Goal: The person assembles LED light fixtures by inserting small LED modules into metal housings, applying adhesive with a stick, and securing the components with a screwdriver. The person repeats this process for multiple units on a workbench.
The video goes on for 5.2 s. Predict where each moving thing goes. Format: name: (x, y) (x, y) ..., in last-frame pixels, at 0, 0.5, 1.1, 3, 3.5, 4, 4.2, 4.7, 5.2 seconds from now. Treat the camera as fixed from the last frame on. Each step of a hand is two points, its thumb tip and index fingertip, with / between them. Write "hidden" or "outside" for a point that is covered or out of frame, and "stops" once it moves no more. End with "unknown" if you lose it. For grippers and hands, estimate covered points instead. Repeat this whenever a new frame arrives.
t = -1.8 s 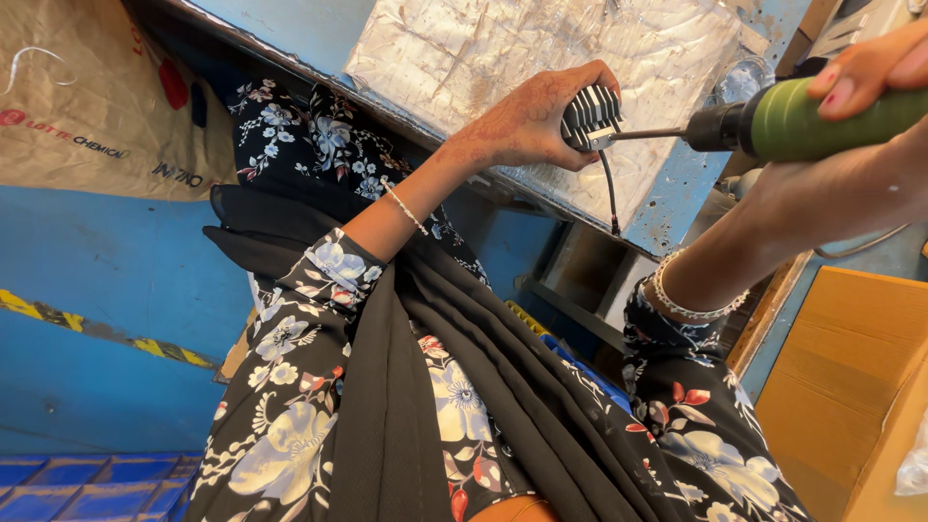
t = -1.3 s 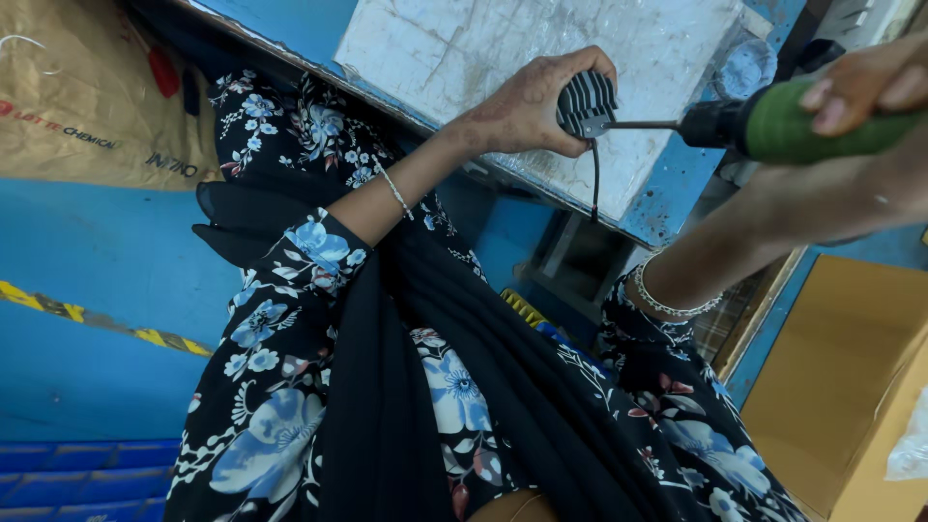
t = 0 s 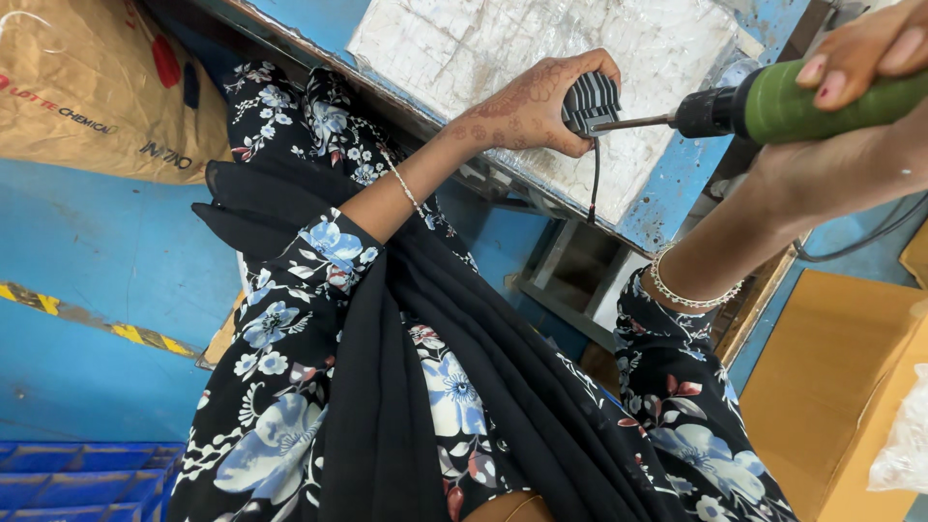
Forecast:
green electric screwdriver: (795, 103) (769, 101) (912, 25) outside stops
gray finned lamp housing: (590, 103) (587, 101) outside outside stops
gray finned lamp housing: hidden hidden hidden hidden (560, 26) (593, 48) (578, 61) outside outside
small square LED chip: hidden hidden hidden hidden hidden (595, 47) (583, 59) outside outside
left hand: (587, 151)/(610, 94) (589, 149)/(612, 92) outside unknown
right hand: outside/(886, 70) (918, 70)/(869, 68) (858, 71)/(909, 47) (591, 74)/(602, 64) (571, 73)/(622, 13) (583, 74)/(583, 53) (576, 77)/(581, 52) (553, 89)/(553, 69) (582, 69)/(635, 30)

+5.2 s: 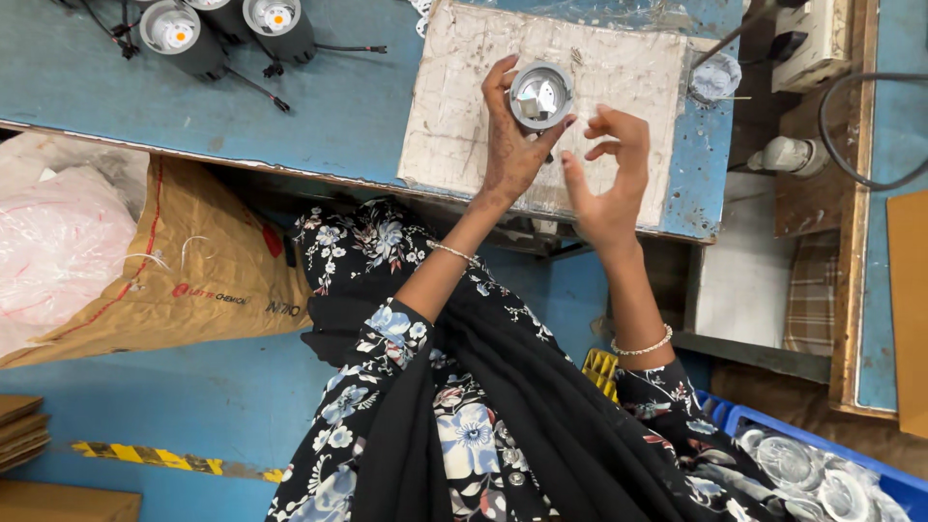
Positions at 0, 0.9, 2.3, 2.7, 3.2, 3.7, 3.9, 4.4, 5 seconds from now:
gray finned lamp housing: (539, 97) (579, 135) (569, 143) (573, 148) (577, 147) (567, 153) (564, 147) (544, 149) (544, 140)
small square LED chip: (531, 107) (578, 134) (600, 113) (601, 111) (602, 115) (597, 119) (598, 115) (580, 130) (578, 120)
left hand: (580, 121)/(516, 56) (606, 170)/(583, 99) (596, 136)/(599, 111) (596, 133)/(593, 109) (581, 126)/(594, 104) (584, 129)/(578, 129) (586, 122)/(582, 117) (564, 139)/(568, 128) (564, 139)/(568, 125)
right hand: (572, 150)/(600, 110) (591, 139)/(588, 122) (612, 119)/(602, 100) (603, 128)/(615, 91) (606, 125)/(610, 109) (605, 129)/(603, 119) (608, 125)/(608, 105) outside outside

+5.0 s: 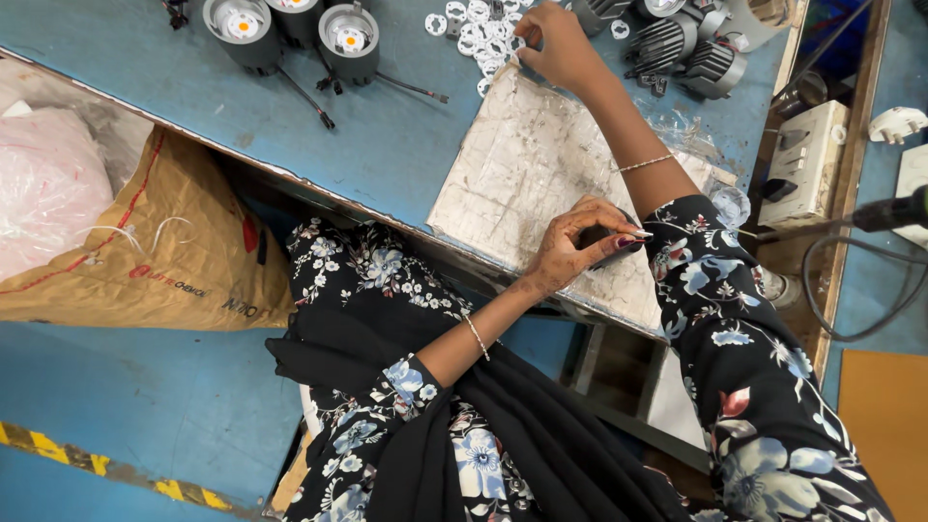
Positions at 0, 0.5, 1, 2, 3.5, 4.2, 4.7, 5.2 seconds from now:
gray finned lamp housing: (605, 241) (608, 240) (620, 243) (614, 254) (629, 257) (648, 263) (655, 260) (640, 246)
small square LED chip: (641, 233) (643, 234) (642, 215) (658, 221) (660, 244) (673, 240) (678, 246) (659, 255)
white plastic LED holder ring: hidden (510, 50) (550, 96) (659, 221) (660, 243) (675, 238) (679, 245) (661, 255)
left hand: (624, 246)/(630, 235) (626, 245)/(633, 234) (632, 223)/(637, 218) (634, 221)/(641, 218) (652, 243)/(649, 233) (662, 240)/(663, 232) (660, 240)/(671, 229) (639, 246)/(642, 239)
right hand: (520, 52)/(523, 35) (522, 59)/(506, 39) (599, 79)/(614, 74) (648, 232)/(675, 213) (670, 251)/(678, 248) (689, 252)/(691, 243) (691, 260)/(696, 249) (679, 266)/(685, 256)

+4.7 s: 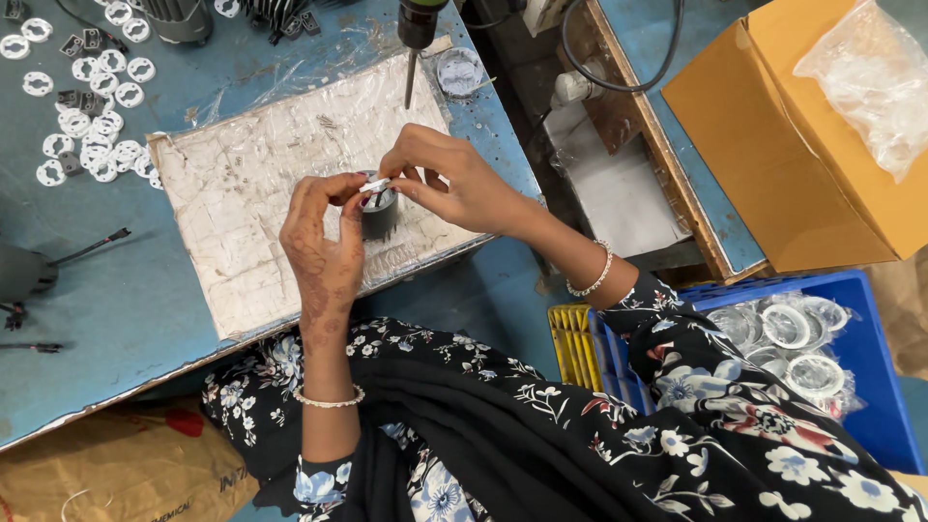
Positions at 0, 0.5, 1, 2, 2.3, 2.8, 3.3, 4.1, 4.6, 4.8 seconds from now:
gray finned lamp housing: (377, 212) (365, 207) (350, 231) stops
small square LED chip: (376, 187) (380, 202) (367, 205) (355, 195) (351, 191) (343, 192) (346, 195) (357, 198) (356, 196) (349, 197)
white plastic LED holder ring: (376, 186) (381, 200) (369, 206) (352, 191) (349, 189) (340, 191) (345, 192) (355, 194) (354, 192) (347, 195)
left hand: (362, 194)/(358, 178) (365, 207)/(359, 201) (359, 202)/(340, 182) (345, 200)/(333, 184) (331, 198)/(329, 183) (323, 197)/(316, 194) (330, 195)/(319, 189) (353, 208)/(325, 185) (351, 201)/(327, 187) (347, 200)/(331, 184)
right hand: (394, 189)/(387, 178) (400, 197)/(389, 188) (387, 199)/(377, 200) (365, 193)/(372, 177) (357, 190)/(370, 180) (351, 189)/(358, 181) (356, 190)/(360, 181) (364, 194)/(364, 183) (360, 189)/(360, 181) (354, 193)/(350, 186)

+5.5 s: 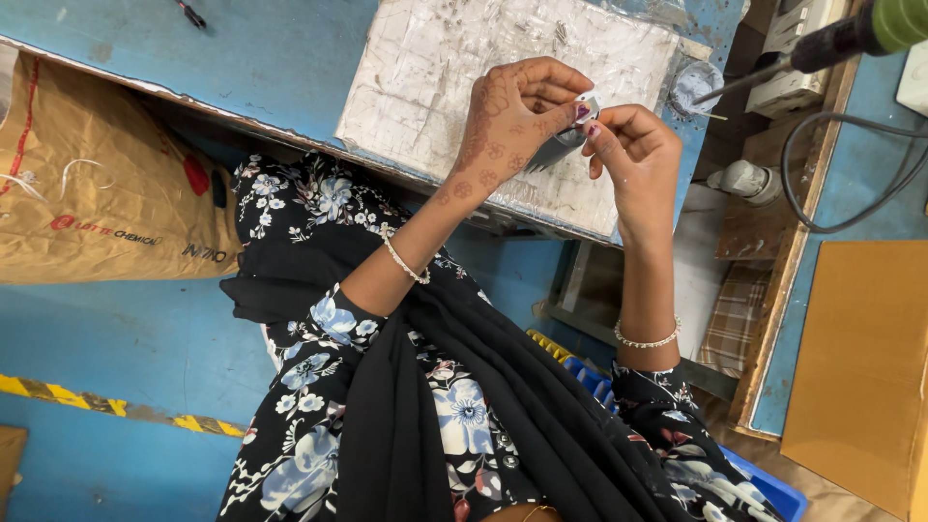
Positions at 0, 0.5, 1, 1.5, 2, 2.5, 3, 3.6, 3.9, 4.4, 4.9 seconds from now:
left hand: (586, 108)/(585, 86) (571, 119)/(573, 97) (575, 121)/(574, 100) (582, 121)/(582, 99) (576, 119)/(578, 107) (577, 116)/(578, 104) (585, 111)/(582, 101) stops
right hand: (589, 127)/(592, 127) (590, 129)/(593, 123) (589, 130)/(595, 119) (594, 123)/(598, 114) (600, 119)/(599, 112) (773, 121)/(787, 95) (720, 109)/(723, 103) (712, 90)/(716, 88) (719, 95)/(718, 99) (724, 90)/(722, 93) (720, 103)/(712, 108)

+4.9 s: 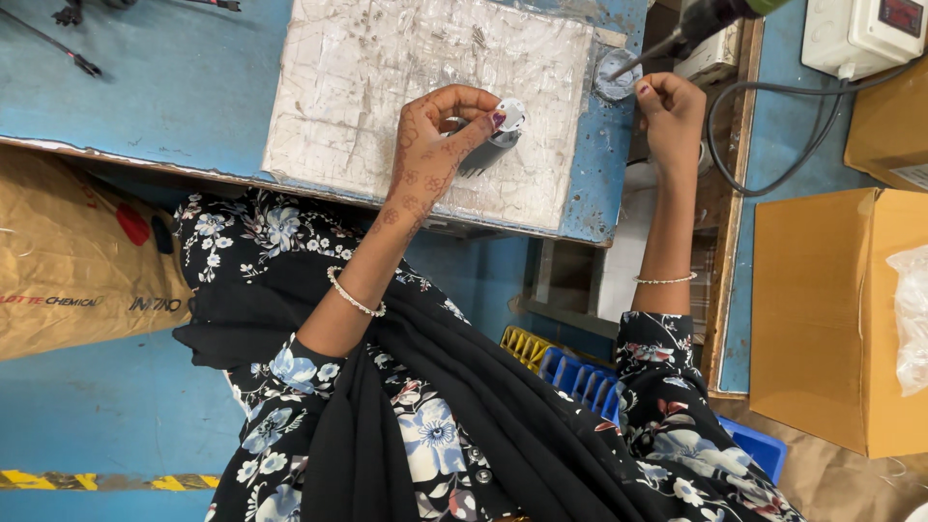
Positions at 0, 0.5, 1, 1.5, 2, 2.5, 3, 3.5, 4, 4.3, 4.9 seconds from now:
gray finned lamp housing: (489, 146) (487, 145) (478, 143) (477, 149) (476, 150) (474, 148) (470, 149) stops
small square LED chip: (509, 116) (508, 115) (499, 115) (497, 116) stops
white plastic LED holder ring: (509, 116) (508, 115) (500, 115) (497, 116) stops
thin adhesive applicator stick: (631, 84) (636, 93) (628, 89) (566, 130) (521, 131) (508, 134) (506, 133) (514, 129) (506, 130) stops
left hand: (500, 118)/(497, 107) (500, 116)/(498, 109) (489, 119)/(488, 105) (483, 120)/(485, 106) (482, 122)/(483, 108) (477, 121)/(483, 105) stops
right hand: (640, 83)/(634, 89) (649, 81)/(642, 83) (648, 87)/(646, 86) (593, 138)/(587, 131) (536, 149)/(536, 138) (512, 162)/(513, 149) (521, 157)/(517, 149) (534, 142)/(534, 130) (523, 147)/(523, 136) (528, 148)/(527, 139) (518, 150)/(519, 140)

